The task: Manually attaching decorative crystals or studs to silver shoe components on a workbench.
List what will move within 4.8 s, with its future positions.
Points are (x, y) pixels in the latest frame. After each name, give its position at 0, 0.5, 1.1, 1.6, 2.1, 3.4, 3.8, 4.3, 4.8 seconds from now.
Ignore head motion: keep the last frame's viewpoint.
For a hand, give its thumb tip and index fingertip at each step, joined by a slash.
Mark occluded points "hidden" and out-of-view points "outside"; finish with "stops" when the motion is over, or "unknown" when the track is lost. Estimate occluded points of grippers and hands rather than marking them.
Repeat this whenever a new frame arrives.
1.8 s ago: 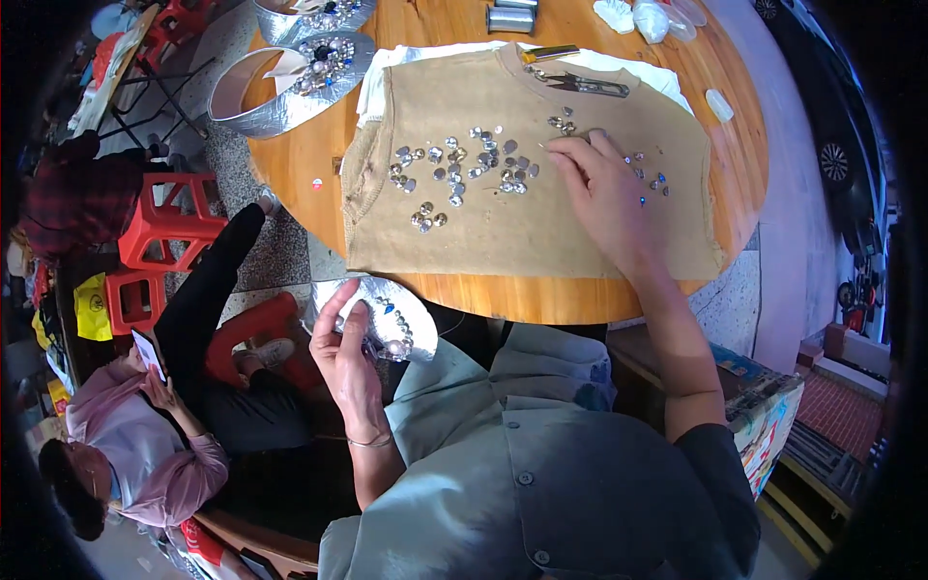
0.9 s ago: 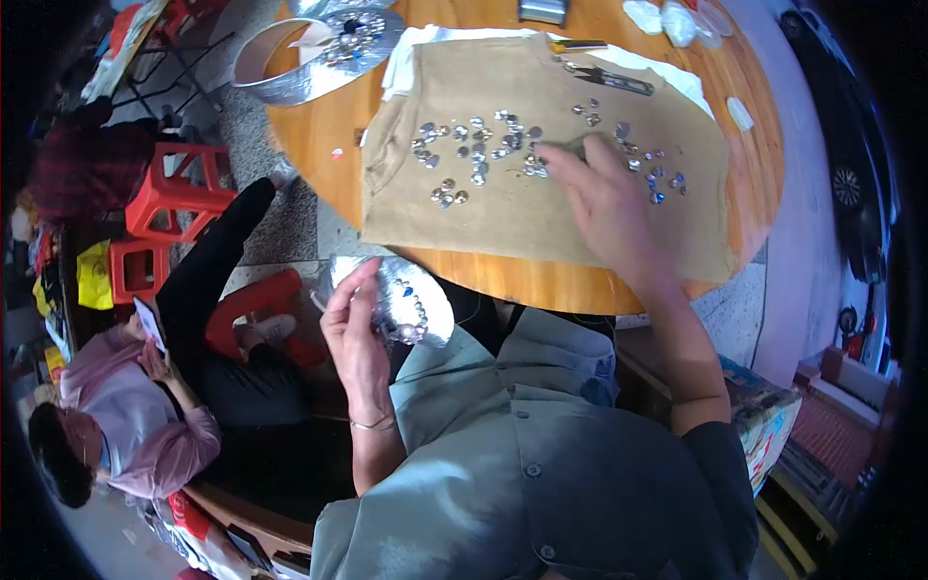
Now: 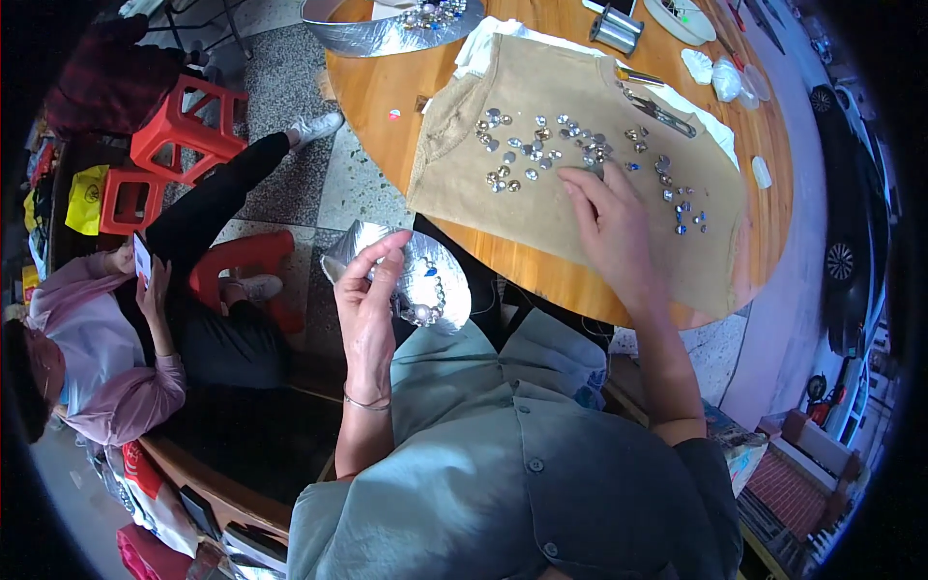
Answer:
silver shoe upper with crystals: (420, 283) (420, 283) (407, 273) (408, 272) (415, 261) (410, 256) (408, 260) (405, 262) (414, 260)
left hand: (396, 251)/(402, 235) (393, 258)/(399, 240) (373, 239)/(378, 222) (382, 240)/(386, 219) (388, 230)/(393, 211) (388, 223)/(396, 208) (387, 229)/(395, 214) (381, 226)/(386, 207) (392, 233)/(396, 211)
right hand: (577, 186)/(569, 171) (542, 204)/(530, 180) (663, 243)/(666, 230) (702, 200)/(705, 192) (616, 157)/(612, 139) (646, 195)/(641, 177) (640, 195)/(639, 187) (624, 180)/(618, 171) (516, 139)/(513, 130)

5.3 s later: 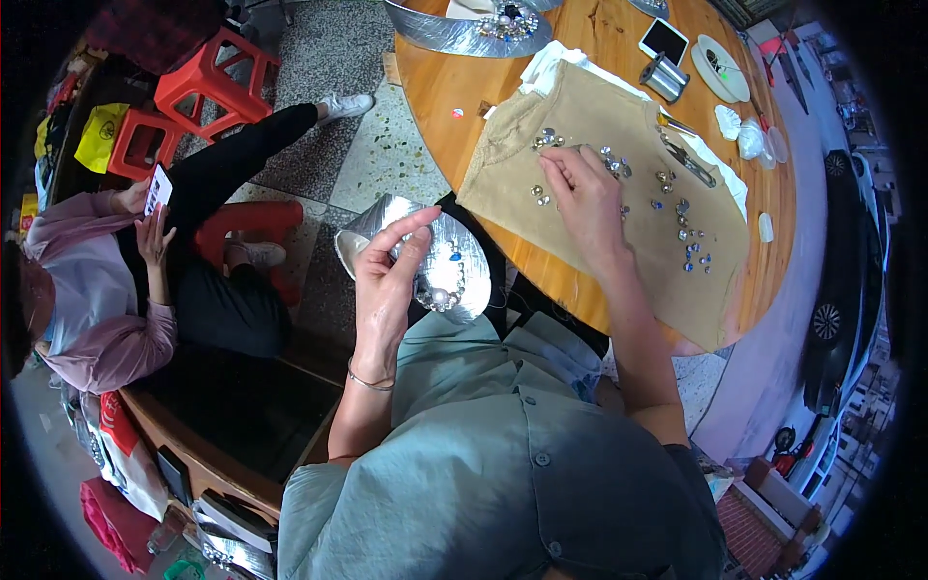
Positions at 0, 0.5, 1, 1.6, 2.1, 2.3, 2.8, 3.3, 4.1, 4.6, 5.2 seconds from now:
silver shoe upper with crystals: (442, 261) (474, 265) (486, 286) (482, 264) (479, 248) (482, 247) (454, 243) (428, 240) (452, 269) (479, 305) (404, 354)
sewing needle with thread: (539, 152) (507, 187) (505, 230) (614, 223) (533, 241) (521, 245) (522, 256) hidden hidden hidden (755, 225)
small crystal stud: hidden (505, 189) (510, 241) (613, 243) (531, 248) (516, 251) (518, 260) hidden hidden hidden hidden
left hand: (428, 234)/(433, 213) (475, 229)/(483, 214) (490, 248)/(495, 230) (472, 245)/(488, 208) (510, 259)/(493, 199) (507, 259)/(490, 198) unknown
right hand: (550, 163)/(552, 154) (534, 206)/(525, 181) (523, 253)/(517, 228) (636, 230)/(633, 214) (552, 247)/(550, 237) (542, 251)/(541, 245) (540, 259)/(540, 251) (541, 249)/(538, 242) (549, 281)/(550, 271) (555, 321)/(529, 287) (773, 242)/(772, 223)

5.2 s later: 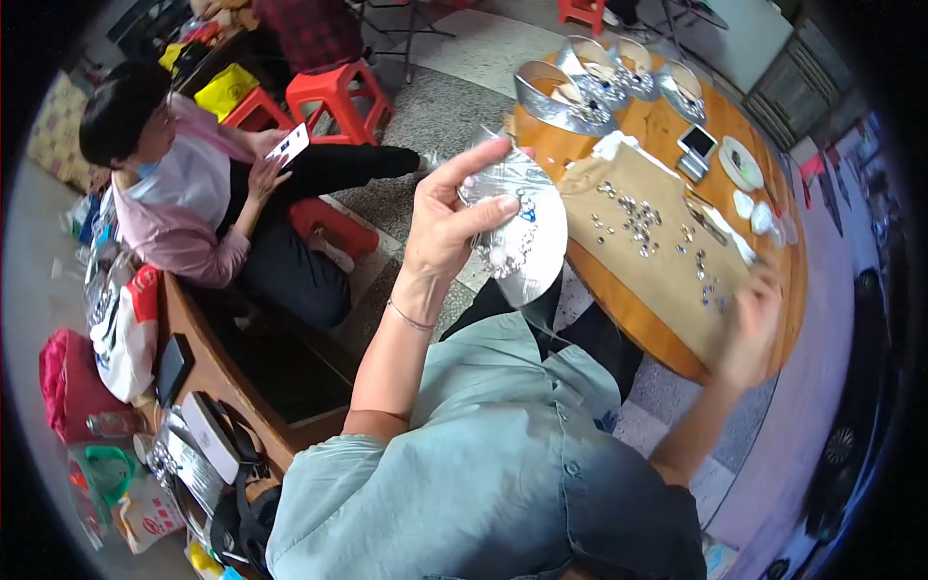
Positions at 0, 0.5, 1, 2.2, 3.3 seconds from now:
silver shoe upper with crystals: (519, 225) (403, 221) (478, 212) (576, 267) (571, 275)
sewing needle with thread: (757, 264) (796, 376) (805, 442) hidden (586, 271)
left hand: (517, 213)/(512, 148) (417, 179)/(416, 137) (468, 182)/(467, 132) (594, 281)/(592, 215) (591, 292)/(599, 228)
right hand: (773, 276)/(770, 260) (879, 306)/(879, 304) (808, 458)/(812, 454) (594, 273)/(583, 259) (601, 276)/(599, 263)

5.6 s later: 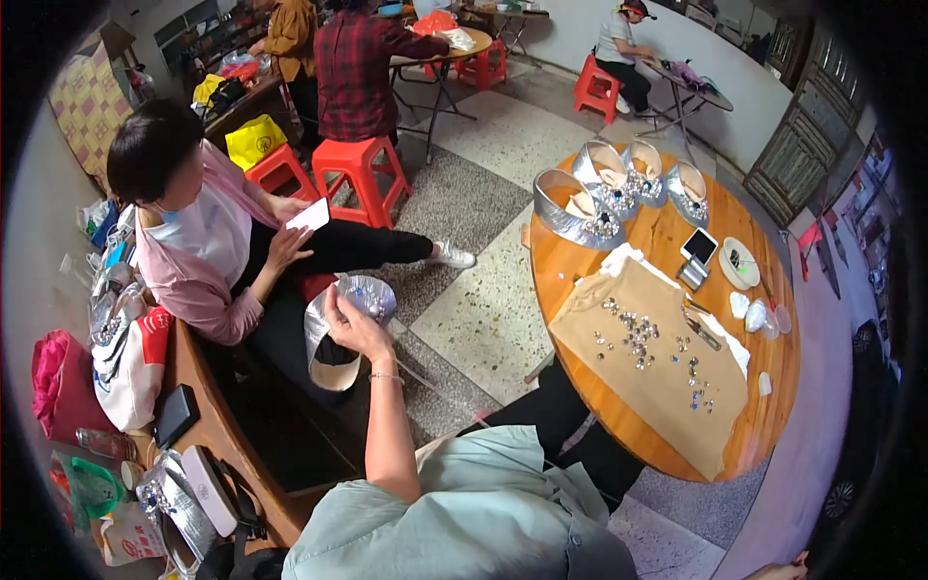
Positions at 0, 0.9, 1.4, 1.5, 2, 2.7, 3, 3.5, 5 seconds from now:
silver shoe upper with crystals: (360, 304) (403, 295) (415, 284) (421, 256) (366, 103) (396, 86) (398, 90) (488, 265) (589, 368)
sewing needle with thread: (803, 557) (750, 462) (647, 395) (650, 394) (644, 390) (647, 389) (647, 389) (647, 389) hidden
left hand: (342, 292)/(329, 284) (385, 275)/(374, 262) (400, 265)/(390, 254) (408, 237)/(401, 225) (350, 67)/(345, 57) (390, 50)/(384, 39) (391, 48)/(387, 38) (487, 227)/(485, 207) (576, 349)/(585, 325)

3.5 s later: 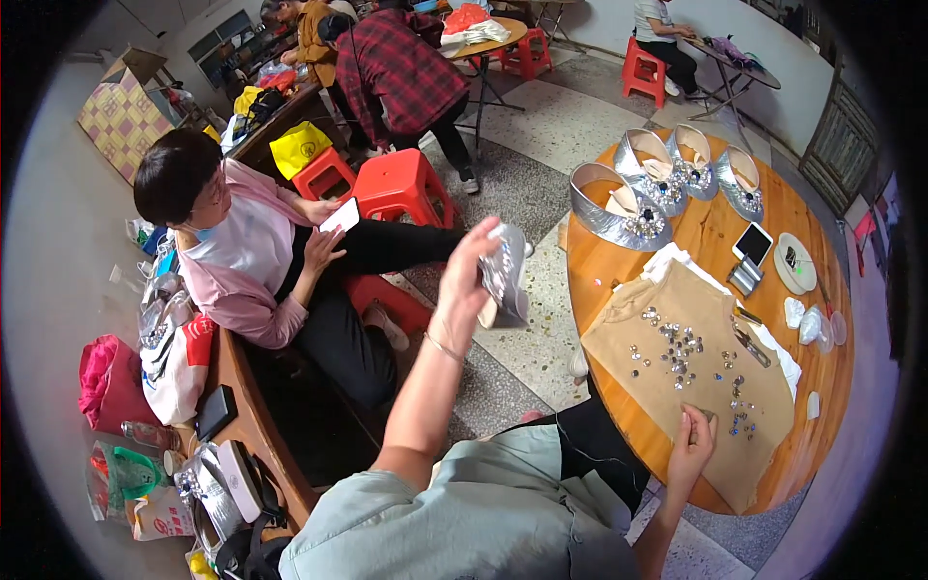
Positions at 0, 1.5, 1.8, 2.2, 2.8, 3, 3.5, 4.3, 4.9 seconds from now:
silver shoe upper with crystals: (503, 275) (606, 391) (609, 389) (612, 389) (596, 360) (600, 357) (584, 353) (508, 328) (529, 336)
sewing needle with thread: (683, 406) hidden hidden hidden (682, 386) (594, 399) (586, 417) (745, 496) (716, 437)
left hand: (497, 236)/(497, 214) (591, 370)/(604, 342) (588, 361)/(597, 334) (587, 367)/(601, 347) (581, 353)/(591, 328) (581, 352)/(587, 319) (566, 343)/(568, 311) (493, 302)/(495, 290) (517, 316)/(515, 301)
right hand: (688, 418)/(687, 411) (651, 373)/(651, 367) (659, 377)/(659, 372) (658, 379)/(658, 376) (677, 386)/(678, 380) (612, 408)/(608, 402) (583, 433)/(579, 433) (744, 499)/(745, 494) (716, 442)/(718, 442)

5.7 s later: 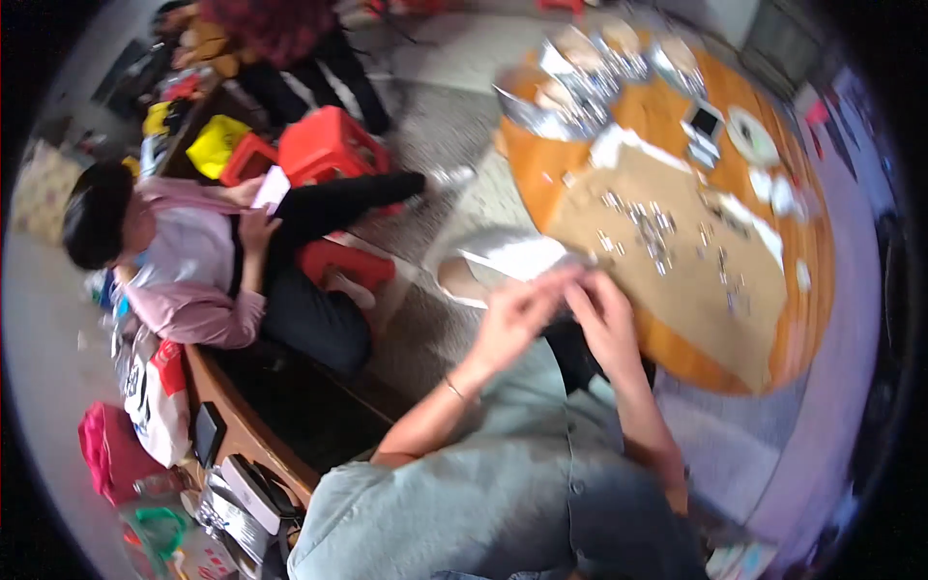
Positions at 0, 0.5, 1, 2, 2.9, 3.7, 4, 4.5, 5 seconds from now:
silver shoe upper with crystals: (519, 264) (542, 290) (504, 261) (579, 305) (599, 323) (600, 335) (589, 323) (535, 276) (528, 277)
sewing needle with thread: (648, 298) (593, 292) (623, 313) hidden hidden hidden hidden hidden hidden
left hand: (558, 291)/(569, 271) (579, 312)/(580, 290) (534, 269)/(534, 252) (564, 289)/(561, 251) (593, 312)/(581, 265) (605, 325)/(617, 303) (588, 328)/(594, 311) (529, 263)/(525, 240) (529, 275)/(526, 252)
right hand: (568, 285)/(567, 283) (599, 298)/(596, 305) (633, 318)/(631, 321) (612, 301)/(607, 304) (624, 312)/(619, 308) (621, 253)/(612, 270) (613, 260)/(608, 260) (720, 311)/(725, 298) (677, 160)/(648, 161)

